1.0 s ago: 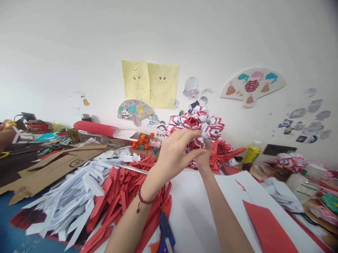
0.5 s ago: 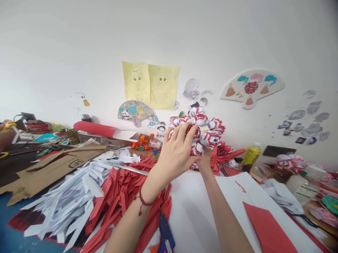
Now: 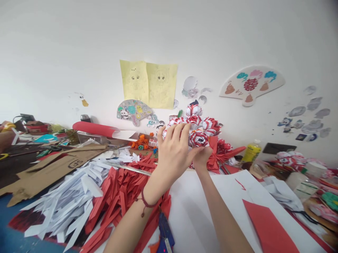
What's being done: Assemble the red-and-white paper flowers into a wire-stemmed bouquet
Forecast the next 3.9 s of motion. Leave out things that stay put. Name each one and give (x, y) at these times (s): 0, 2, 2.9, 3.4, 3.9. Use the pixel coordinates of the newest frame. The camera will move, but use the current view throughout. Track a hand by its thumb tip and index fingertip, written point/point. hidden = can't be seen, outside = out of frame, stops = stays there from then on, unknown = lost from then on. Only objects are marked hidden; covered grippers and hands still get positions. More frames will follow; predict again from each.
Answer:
red-and-white paper flower bouquet: (192, 129) hidden (201, 130) stops
left hand: (201, 145)/(191, 125) (184, 144)/(186, 129) (206, 153)/(192, 121) (199, 150)/(188, 120) (196, 152)/(190, 120)

